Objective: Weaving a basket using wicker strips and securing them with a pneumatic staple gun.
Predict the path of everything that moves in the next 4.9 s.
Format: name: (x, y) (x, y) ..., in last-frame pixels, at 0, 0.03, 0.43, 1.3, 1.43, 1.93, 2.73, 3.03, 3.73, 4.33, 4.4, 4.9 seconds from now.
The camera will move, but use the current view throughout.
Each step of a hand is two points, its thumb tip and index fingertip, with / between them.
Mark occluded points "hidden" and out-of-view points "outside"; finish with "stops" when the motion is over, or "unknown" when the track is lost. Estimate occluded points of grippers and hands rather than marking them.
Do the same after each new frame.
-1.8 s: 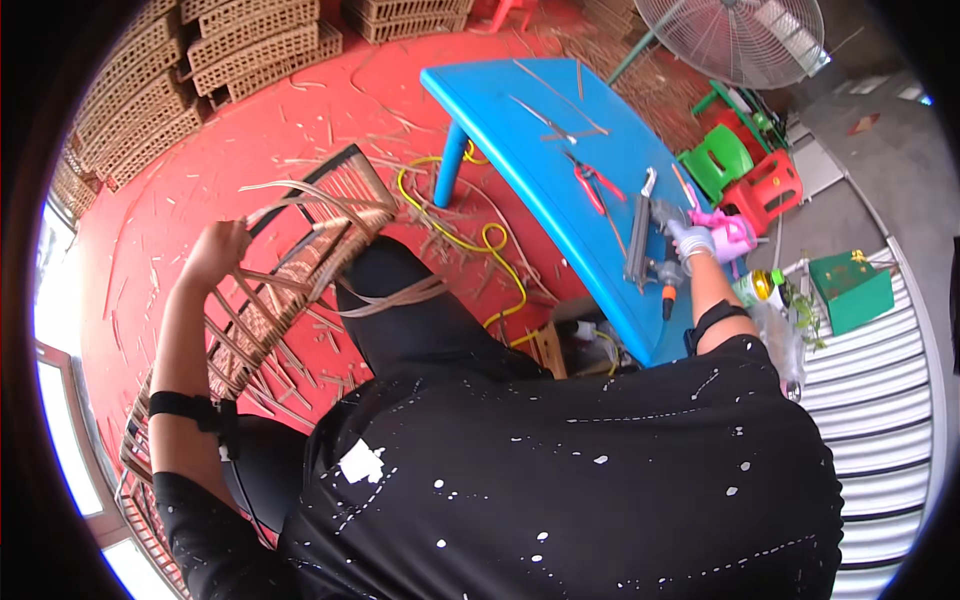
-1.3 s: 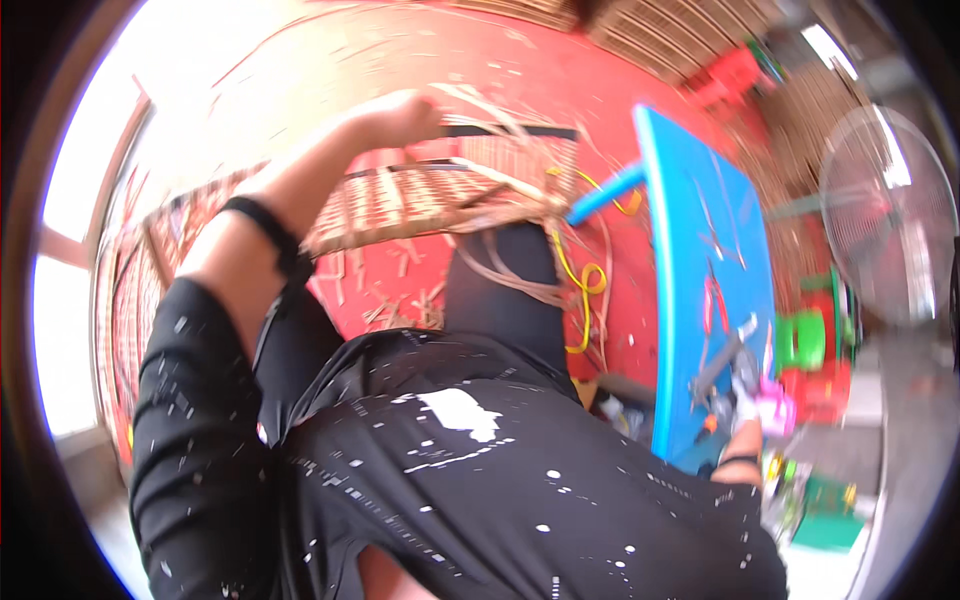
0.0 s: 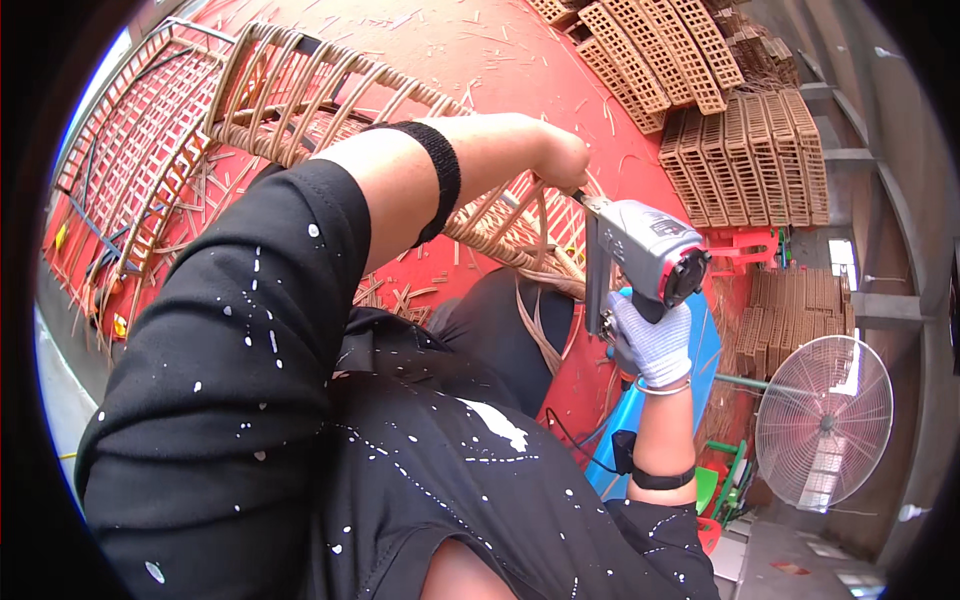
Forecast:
grey pneumatic staple gun: (638, 262) (636, 260) (627, 256) (668, 341) (669, 397) (613, 498) hidden hidden hidden hidden hidden hidden
red-handled scissors: (659, 423) (659, 423) (659, 423) (659, 423) (659, 423) (659, 423) (661, 411) (684, 339) (611, 228) (707, 334) (711, 361) (650, 408)
woven wicker basket frame: (398, 142) (396, 143) (389, 139) (435, 174) (439, 183) (454, 195) (439, 182) (439, 185) (426, 175) (435, 177) (436, 174) (432, 164)
left hand: (575, 183)/(546, 183) (576, 184)/(545, 182) (583, 184)/(555, 185) (577, 176)/(557, 170) (559, 179)/(576, 154) (580, 140)/(537, 140) (603, 142)/(568, 171) (611, 143)/(571, 175) (611, 146)/(572, 175) (588, 139)/(547, 134) (569, 148)/(541, 134) (473, 139)/(475, 96)
right hand: (612, 302)/(626, 285) (610, 297)/(622, 284) (601, 295)/(615, 274) (650, 356)/(659, 348) (666, 402)/(665, 392) (629, 504)/(615, 503) (649, 416)/(651, 426) (662, 336)/(677, 335) (597, 238)/(619, 231) (675, 324)/(697, 318) (682, 358)/(701, 353) (636, 411)/(646, 411)

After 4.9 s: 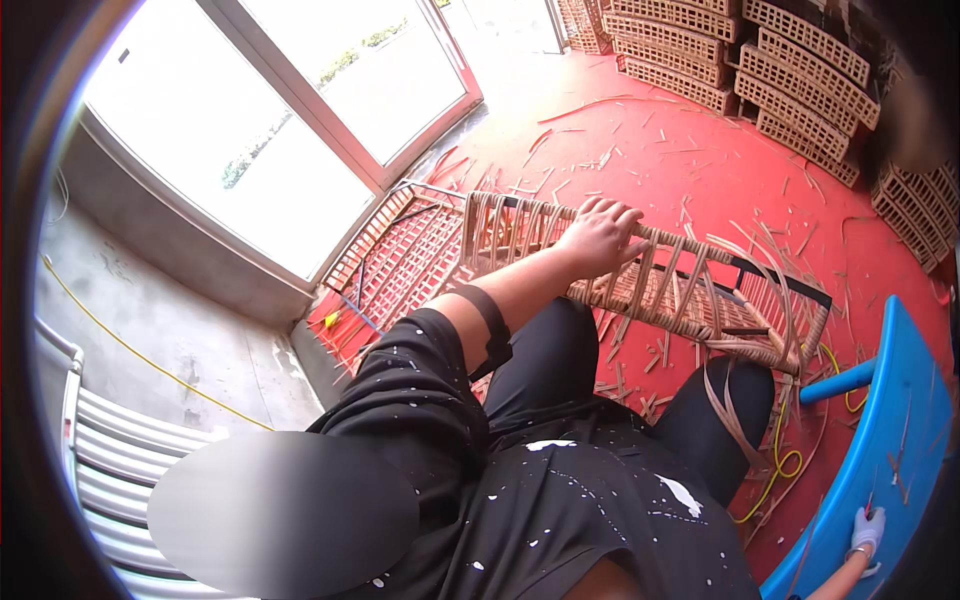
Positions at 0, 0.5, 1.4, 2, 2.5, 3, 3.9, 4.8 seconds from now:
bunch of loose wicker strips: (730, 417) (730, 417) (730, 417) (730, 417) (730, 417) (730, 417) (762, 410) (729, 399)
left hand: (647, 246)/(640, 212) (697, 282)/(758, 164) (621, 448)/(732, 414) (638, 457)/(750, 412) (654, 392)/(734, 340) (575, 246)/(613, 181) (610, 369)/(611, 359) (632, 379)/(653, 349)
right hand: (860, 517)/(871, 516) (824, 579)/(864, 526) (747, 501)/(742, 452) (709, 550)/(690, 518) (720, 494)/(700, 467) (775, 439)/(759, 416) (737, 365)/(761, 336) (690, 445)/(697, 425)

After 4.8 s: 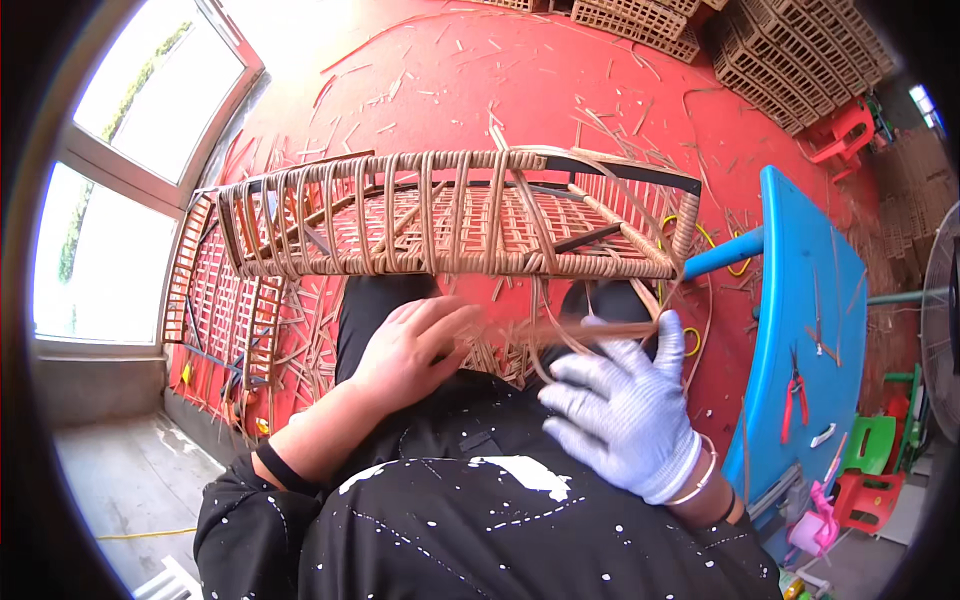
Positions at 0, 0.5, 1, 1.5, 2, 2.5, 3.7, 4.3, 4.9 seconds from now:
tan wicker strip: (562, 330) (575, 170) (550, 215) (596, 210) (565, 230) (532, 175) (539, 116) (550, 173) (538, 169)
bunch of loose wicker strips: (593, 342) (610, 356) (622, 261) (618, 254) (659, 293) (660, 318) (659, 236) stops
left hand: (463, 352)/(474, 310) (519, 322)/(542, 271) (538, 303)/(549, 280) (529, 306)/(528, 289) (533, 284)/(529, 273) (537, 311)/(536, 300) (543, 132)/(532, 134) (553, 160)/(528, 159) (539, 135)/(529, 140)
right hand: (559, 425)/(559, 399) (598, 227)/(596, 216) (588, 301)/(592, 276) (594, 278)/(599, 267) (634, 301)/(640, 290) (660, 323)/(656, 314) (555, 236)/(556, 220) (561, 171)/(561, 162) (537, 201)/(539, 210)

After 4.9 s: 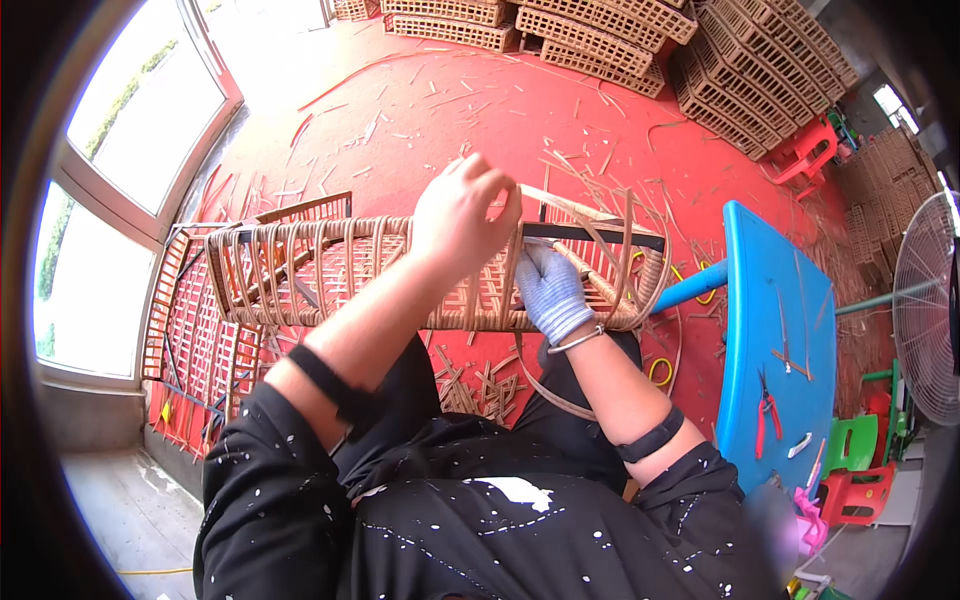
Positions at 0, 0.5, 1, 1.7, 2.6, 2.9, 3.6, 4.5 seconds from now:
tan wicker strip: (514, 225) (515, 245) (528, 245) (532, 247) (532, 220) (541, 243) (538, 203) (566, 212)
left hand: (516, 196)/(507, 200) (514, 266)/(506, 276) (515, 249)/(504, 270) (511, 229)/(501, 215) (530, 232)/(525, 218) (531, 230)/(525, 222) (524, 213)/(523, 198) (541, 232)/(544, 219)
right hand: (513, 254)/(514, 262) (523, 243)/(520, 267) (524, 260)/(527, 288) (533, 266)/(553, 291) (525, 199)/(546, 197) (545, 252)/(550, 240) (543, 214)/(565, 231) (555, 256)/(562, 244)

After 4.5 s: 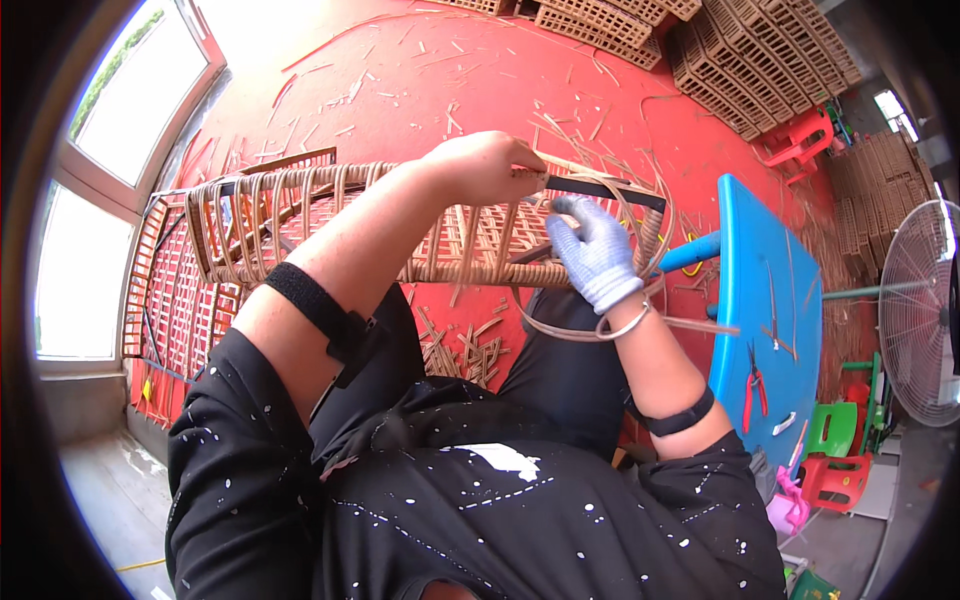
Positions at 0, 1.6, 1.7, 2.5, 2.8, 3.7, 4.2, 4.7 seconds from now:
grey pneumatic staple gun: (758, 474) (758, 474) (758, 474) (735, 496) (738, 492) (739, 481) (808, 398) (652, 231)
woven wicker basket frame: (432, 228) (488, 223) (495, 225) (447, 221) (451, 221) (447, 220) (440, 222) (408, 221)
tan wicker strip: (562, 168) (582, 184) (585, 184) (588, 182) (589, 181) (585, 181) (584, 180) (571, 165)
left hand: (537, 187)/(539, 175) (551, 156)/(517, 179) (552, 154)/(517, 177) (560, 161)/(528, 182) (560, 160)/(528, 179) (553, 162)/(526, 180) (565, 164)/(533, 183) (567, 167)/(543, 189)
right hand: (549, 212)/(557, 201) (834, 374)/(814, 388) (838, 387)/(818, 400) (770, 455)/(754, 480) (778, 489)/(765, 509) (757, 484)/(740, 481) (822, 419)/(811, 381) (641, 288)/(649, 254)

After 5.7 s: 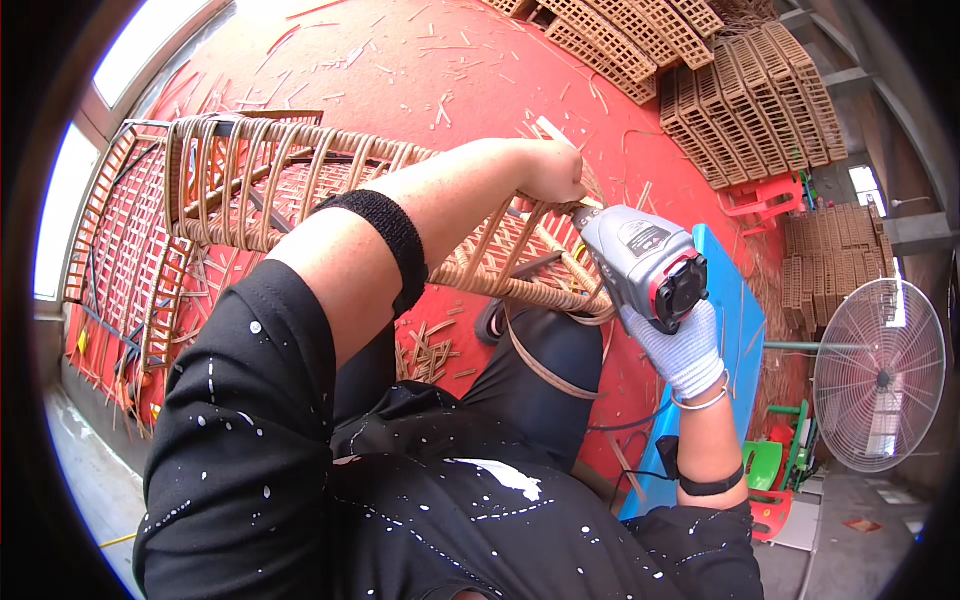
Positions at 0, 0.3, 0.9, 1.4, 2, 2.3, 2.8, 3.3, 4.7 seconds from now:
grey pneumatic staple gun: (642, 267) (637, 267) (723, 452) (678, 490) (663, 495) hidden hidden hidden hidden
red-handled scissors: (696, 415) (696, 415) (696, 415) (696, 415) (702, 416) (700, 351) (628, 249) (620, 243) (721, 426)
woven wicker basket frame: (398, 210) (408, 212) (472, 229) (492, 229) (456, 222) (458, 220) (448, 221) (449, 224) (440, 219)
tan wicker strip: (582, 183) (585, 191) (588, 210) (588, 210) (588, 210) (588, 210) (588, 210) hidden hidden
left hand: (582, 196)/(549, 207) (577, 192)/(545, 207) (586, 147)/(553, 174) (573, 126)/(535, 163) (589, 139)/(551, 177) (598, 146)/(556, 181) (599, 151)/(555, 185) (601, 147)/(556, 183) (583, 171)/(541, 167)
right hand: (625, 310)/(633, 287) (629, 312)/(635, 295) (730, 451)/(720, 440) (681, 492)/(679, 505) (693, 429)/(708, 417) (685, 356)/(700, 350) (618, 261)/(640, 252) (617, 246)/(633, 239) (633, 318)/(642, 321)

